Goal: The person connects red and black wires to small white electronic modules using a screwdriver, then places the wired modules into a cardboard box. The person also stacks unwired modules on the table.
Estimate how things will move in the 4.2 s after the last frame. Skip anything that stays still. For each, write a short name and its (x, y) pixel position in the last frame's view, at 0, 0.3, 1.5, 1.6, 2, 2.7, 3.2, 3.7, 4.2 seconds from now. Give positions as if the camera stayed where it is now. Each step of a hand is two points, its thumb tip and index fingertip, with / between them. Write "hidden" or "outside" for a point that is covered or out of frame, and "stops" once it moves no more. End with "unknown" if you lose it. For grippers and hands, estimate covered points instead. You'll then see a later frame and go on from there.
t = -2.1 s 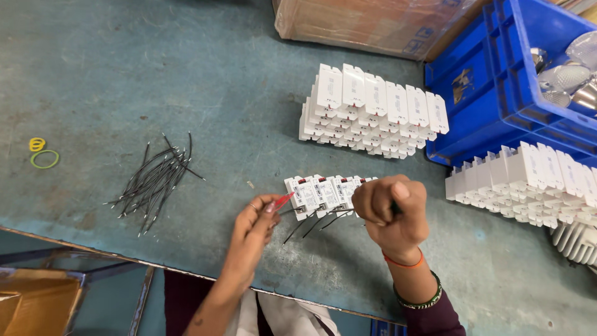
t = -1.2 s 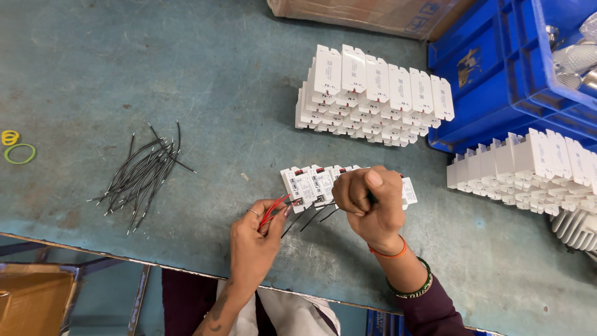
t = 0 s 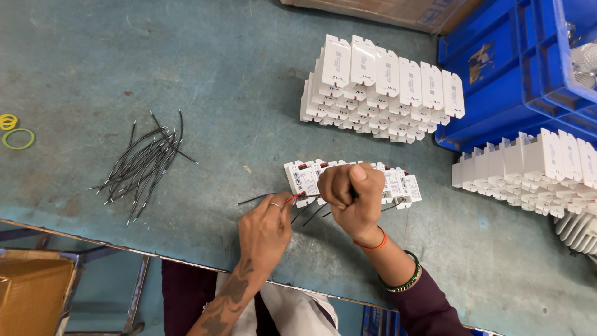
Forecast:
green-handled screwdriver: (352, 191) (346, 193) (371, 180) (371, 179) (371, 179) (366, 178) (367, 177) (397, 169) (383, 178)
short red wire: (292, 198) (297, 196) (256, 208) (256, 208) (256, 208) (256, 208) (256, 208) (276, 202) (266, 205)
short red wire: hidden hidden (306, 207) (306, 206) (306, 205) (308, 201) (316, 201) (292, 205) (274, 202)
left hand: (289, 203)/(288, 198) (292, 203)/(291, 196) (312, 211)/(313, 205) (312, 210)/(313, 205) (313, 209)/(312, 206) (313, 205)/(313, 201) (317, 204)/(318, 199) (288, 209)/(287, 199) (337, 209)/(335, 205)
right hand: (359, 168)/(352, 202) (355, 173)/(349, 205) (381, 152)/(373, 188) (381, 152)/(372, 188) (380, 153)/(373, 188) (374, 152)/(367, 188) (374, 151)/(367, 186) (408, 140)/(398, 181) (394, 131)/(393, 173)

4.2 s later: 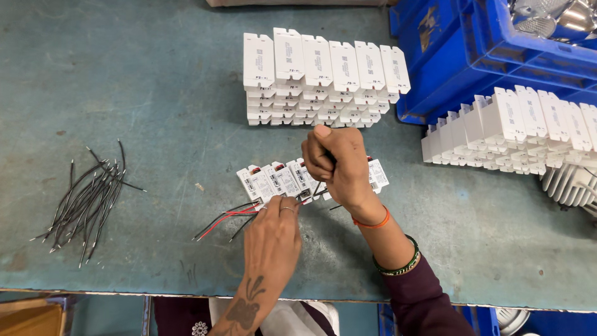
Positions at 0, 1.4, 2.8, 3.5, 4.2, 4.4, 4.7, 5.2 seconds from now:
green-handled screwdriver: (325, 175) (320, 171) (318, 172) (330, 163) (331, 170) (344, 173) (366, 179) (411, 191)
left hand: (296, 210)/(294, 207) (291, 214)/(294, 197) (297, 213)/(298, 195) (298, 211)/(300, 192) (297, 213)/(301, 191) (297, 213)/(301, 192) (299, 214)/(304, 194) (269, 236)/(251, 200)
right hand: (325, 126)/(336, 168) (325, 128)/(332, 168) (318, 131)/(328, 169) (328, 135)/(339, 172) (329, 144)/(341, 180) (336, 155)/(347, 187) (339, 150)/(348, 184) (426, 165)/(414, 206)

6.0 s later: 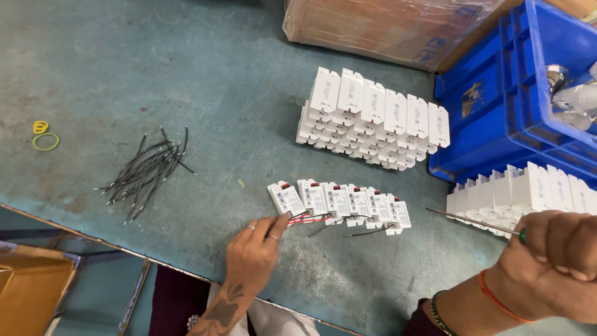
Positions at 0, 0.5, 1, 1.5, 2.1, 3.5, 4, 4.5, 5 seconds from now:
small white electronic module: (285, 199) (250, 193) (247, 192) (248, 195) (245, 194) (142, 222) hidden hidden hidden
small white electronic module: (312, 197) (276, 200) (273, 199) (274, 203) (277, 200) (196, 210) hidden hidden hidden
small white electronic module: (336, 202) (299, 221) (295, 220) (298, 224) (299, 220) (192, 259) hidden hidden hidden
short red wire: (293, 217) (220, 213) (213, 207) (232, 213) (230, 217) hidden hidden hidden hidden
short red wire: (300, 219) (244, 215) (248, 215) (241, 219) (249, 214) hidden hidden hidden hidden
short red wire: (312, 220) (260, 222) (259, 223) (258, 227) (258, 222) hidden hidden hidden hidden
left hand: (273, 234)/(284, 214) (222, 231)/(234, 209) (235, 232)/(242, 214) (229, 231)/(236, 219) (232, 228)/(237, 215) (111, 269)/(130, 260) outside outside (228, 230)/(230, 222)

